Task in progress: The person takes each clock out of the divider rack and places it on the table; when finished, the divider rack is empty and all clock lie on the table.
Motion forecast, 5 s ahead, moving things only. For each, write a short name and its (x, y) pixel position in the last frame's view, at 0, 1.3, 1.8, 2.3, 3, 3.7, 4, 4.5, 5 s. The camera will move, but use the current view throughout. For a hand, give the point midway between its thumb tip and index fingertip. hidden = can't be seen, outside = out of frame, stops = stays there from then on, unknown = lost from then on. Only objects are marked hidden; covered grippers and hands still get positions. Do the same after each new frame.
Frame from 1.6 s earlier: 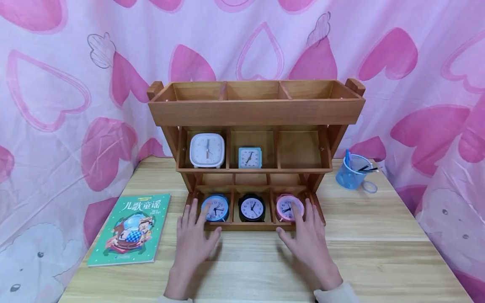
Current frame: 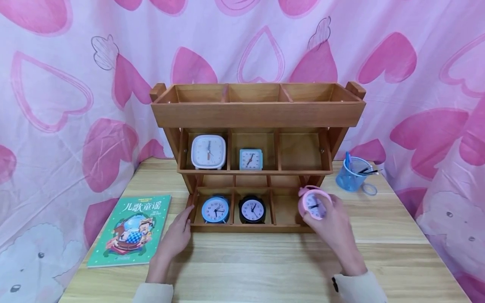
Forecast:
pink round alarm clock: (314, 205) (342, 211) stops
black round alarm clock: (252, 210) (252, 210) (252, 210) (252, 209) (287, 205) (377, 213) (374, 219) stops
right hand: (311, 205) (322, 201) (258, 207) (246, 211) (285, 205) (377, 209) (375, 214) (363, 202) (255, 208)

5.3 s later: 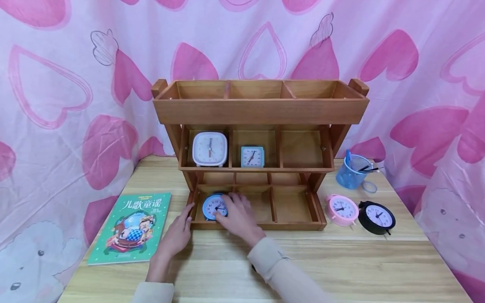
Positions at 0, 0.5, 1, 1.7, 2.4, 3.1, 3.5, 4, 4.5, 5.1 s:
blue round alarm clock: (215, 207) (217, 205) (225, 197) (369, 209) (412, 235) (418, 237) stops
small teal square clock: (252, 157) (252, 157) (252, 157) (252, 157) (252, 157) (252, 157) (252, 157) (252, 156) (261, 155) (341, 225)
right hand: (219, 205) (211, 206) (222, 198) (369, 209) (416, 228) (344, 179) (277, 156) (260, 151) (272, 150) (349, 218)

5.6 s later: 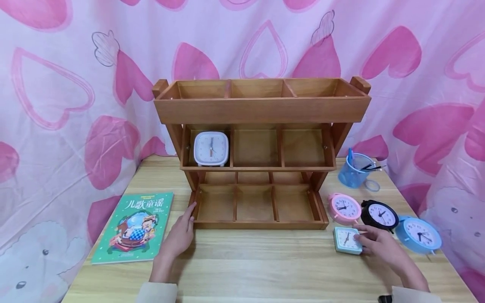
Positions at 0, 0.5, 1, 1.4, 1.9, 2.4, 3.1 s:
white square clock: (211, 148) (211, 148) (211, 148) (211, 148) (209, 149) (219, 149) (361, 213)
right hand: (359, 235) (346, 217) (246, 153) (219, 138) (214, 141) (229, 139) (379, 202)

